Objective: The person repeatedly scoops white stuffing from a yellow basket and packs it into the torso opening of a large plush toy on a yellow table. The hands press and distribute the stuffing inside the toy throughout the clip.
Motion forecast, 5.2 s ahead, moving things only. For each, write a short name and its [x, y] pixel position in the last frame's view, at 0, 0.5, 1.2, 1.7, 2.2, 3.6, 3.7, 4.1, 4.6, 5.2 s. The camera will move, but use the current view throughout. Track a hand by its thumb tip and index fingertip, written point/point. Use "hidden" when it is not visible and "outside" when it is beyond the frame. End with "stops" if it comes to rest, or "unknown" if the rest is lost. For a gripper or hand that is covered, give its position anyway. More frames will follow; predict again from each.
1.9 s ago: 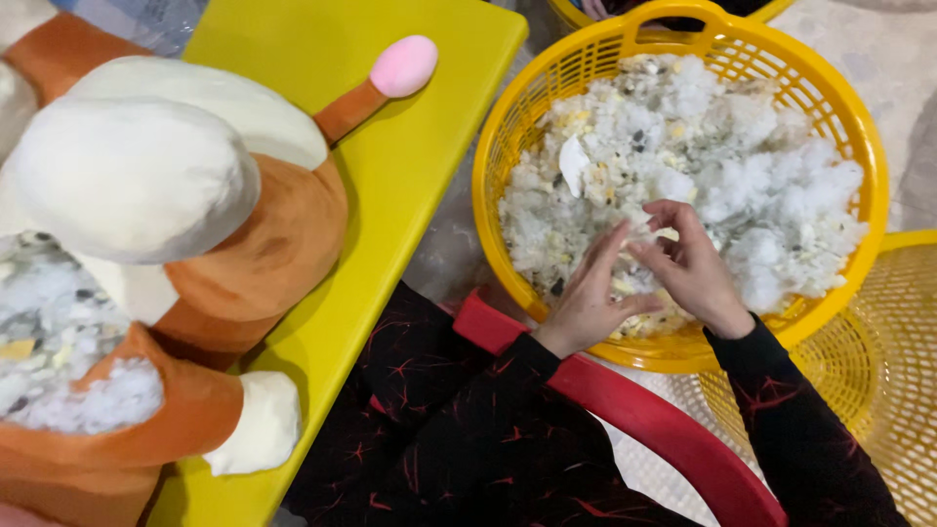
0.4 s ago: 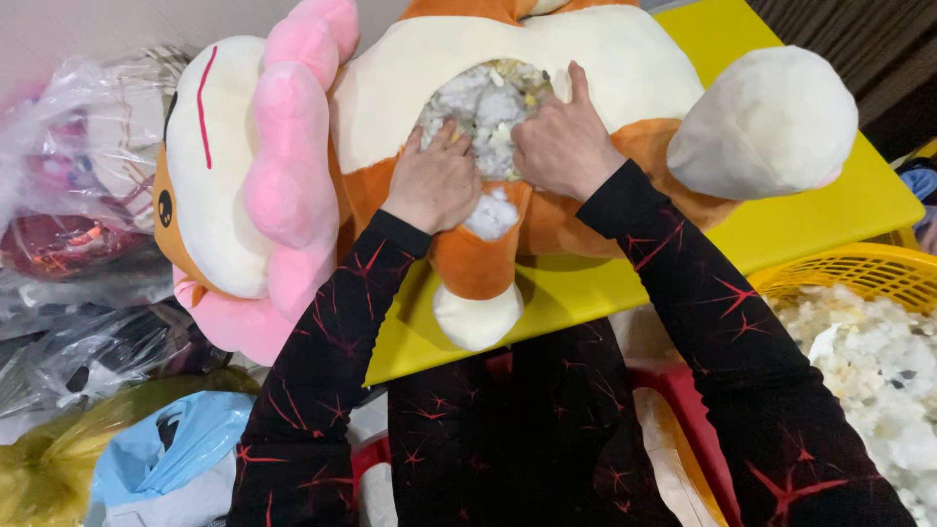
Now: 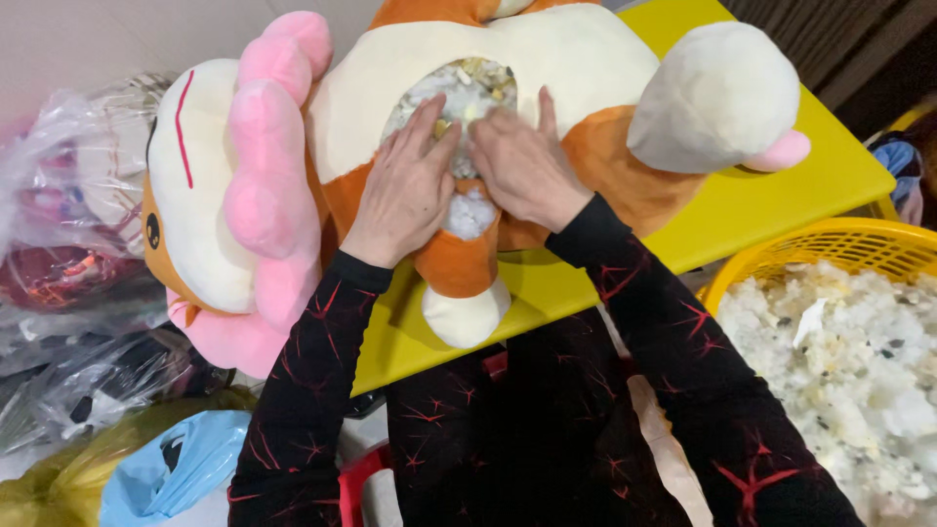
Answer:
orange and cream plush lion with pink mane: [447, 149] [438, 165] [417, 159] [417, 159] [433, 133] [449, 176] [449, 176] [449, 176] [449, 176] [453, 158]
handful of white stuffing: hidden hidden hidden hidden hidden [785, 469] [818, 454] [754, 383] [578, 188] [438, 117]
left hand: [442, 177]/[451, 134] [456, 186]/[469, 144] [724, 347]/[732, 306] [778, 446]/[796, 411] [654, 200]/[691, 145] [758, 488]/[775, 451] [810, 481]/[817, 447] outside [573, 199]/[565, 148] [414, 128]/[400, 107]
right hand: [478, 146]/[477, 125] [567, 331]/[553, 286] [761, 392]/[767, 354] [736, 471]/[727, 457] [774, 349]/[782, 309] [793, 474]/[794, 472] [834, 467]/[822, 466] [894, 425]/[882, 420] [610, 212]/[611, 193] [466, 133]/[457, 116]

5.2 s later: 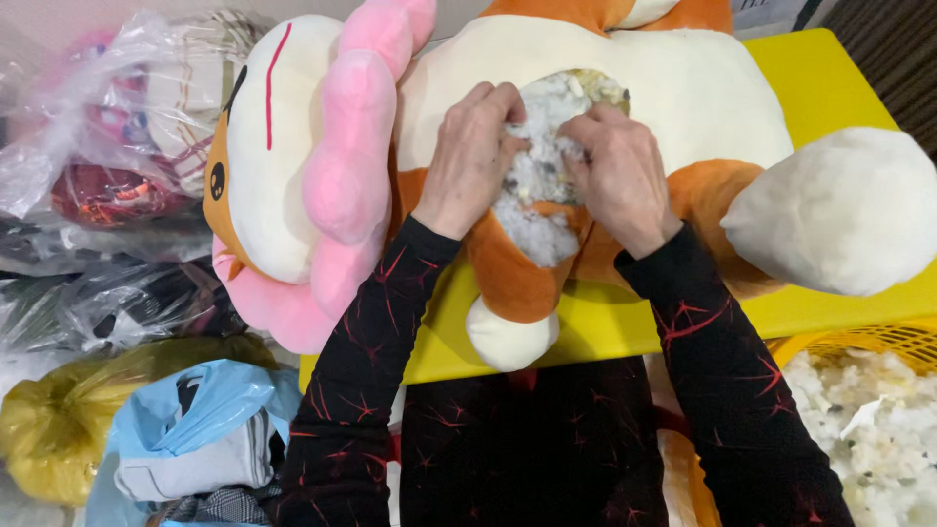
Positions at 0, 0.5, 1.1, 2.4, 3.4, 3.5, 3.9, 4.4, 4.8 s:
orange and cream plush lion with pink mane: [542, 173] [544, 178] [556, 178] [548, 174] [550, 168] [552, 166] [553, 167] [555, 165] [554, 154]
left hand: [516, 136]/[509, 111] [509, 201]/[519, 143] [522, 200]/[497, 163] [508, 188]/[482, 170] [532, 164]/[537, 105] [527, 156]/[537, 103] [532, 151]/[533, 97] [490, 149]/[491, 121] [522, 153]/[518, 106]
right hand: [568, 152]/[565, 133] [591, 158]/[603, 110] [556, 180]/[580, 181] [587, 200]/[663, 213] [548, 164]/[544, 125] [556, 164]/[550, 133] [543, 169]/[546, 140] [600, 176]/[615, 165] [576, 166]/[590, 161]

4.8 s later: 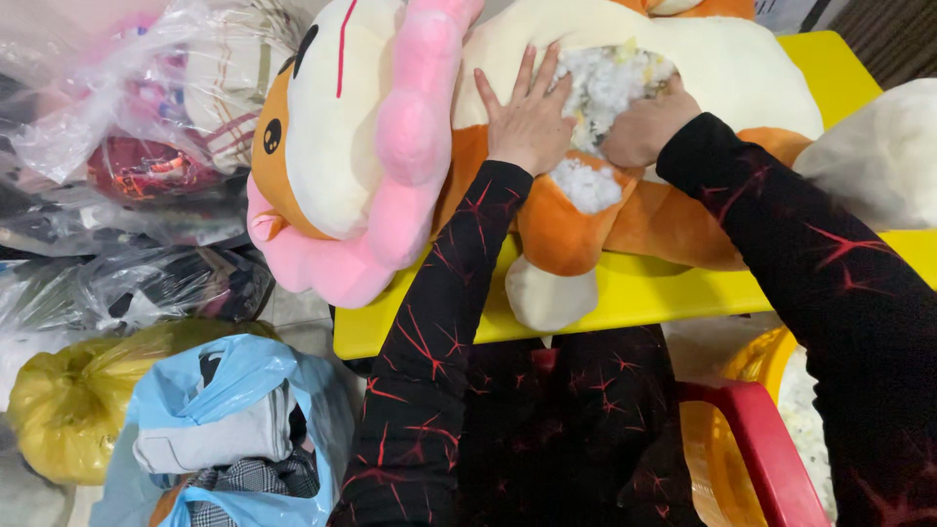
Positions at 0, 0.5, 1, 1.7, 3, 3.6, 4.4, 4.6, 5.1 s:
orange and cream plush lion with pink mane: [593, 132] [591, 146] [598, 142] [586, 152] [602, 150] [552, 137] stops
handful of white stuffing: hidden hidden hidden hidden hidden hidden [886, 470] [936, 490] outside
left hand: [567, 126]/[564, 82] [565, 148]/[586, 89] [575, 140]/[607, 104] [572, 102]/[589, 67] [575, 116]/[582, 114] [845, 374]/[900, 369] [901, 490]/[923, 447] outside [936, 441]/outside
right hand: [614, 143]/[625, 140] [634, 136]/[627, 117] [640, 234]/[624, 210] [589, 148]/[605, 137] [621, 149]/[627, 151] outside [860, 493]/[861, 477] [924, 513]/[928, 493] outside

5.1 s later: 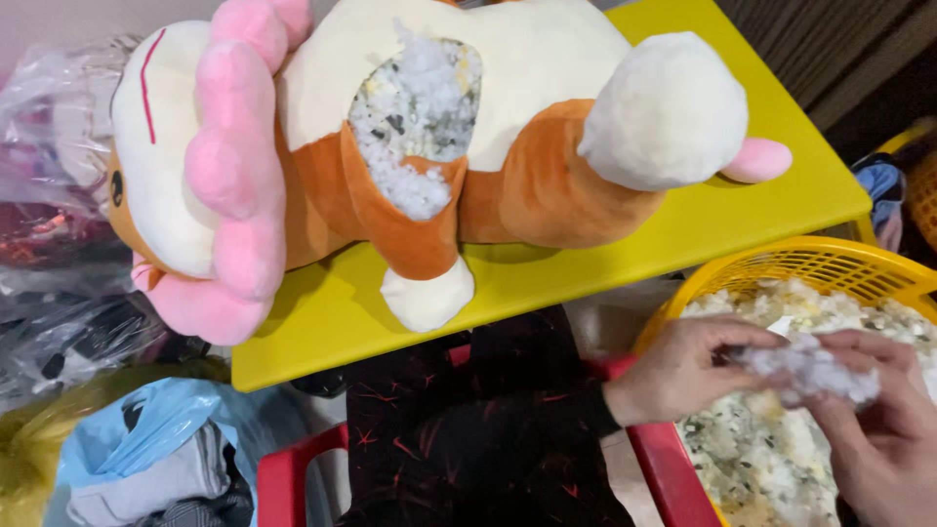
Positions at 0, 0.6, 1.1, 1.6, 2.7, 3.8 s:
orange and cream plush lion with pink mane: [410, 139] [436, 139] [442, 140] [439, 137] [424, 133] [453, 141]
handful of white stuffing: [808, 369] [415, 82] [430, 112] [428, 114] hidden hidden
left hand: [766, 379]/[775, 349] [395, 151]/[383, 63] [416, 159]/[432, 138] [391, 139]/[404, 95] [482, 182]/[498, 152] [743, 407]/[759, 395]
right hand: [810, 389]/[818, 359] [437, 81]/[432, 61] [453, 125]/[450, 124] [421, 181]/[489, 176] [733, 324]/[722, 296] [744, 445]/[756, 439]

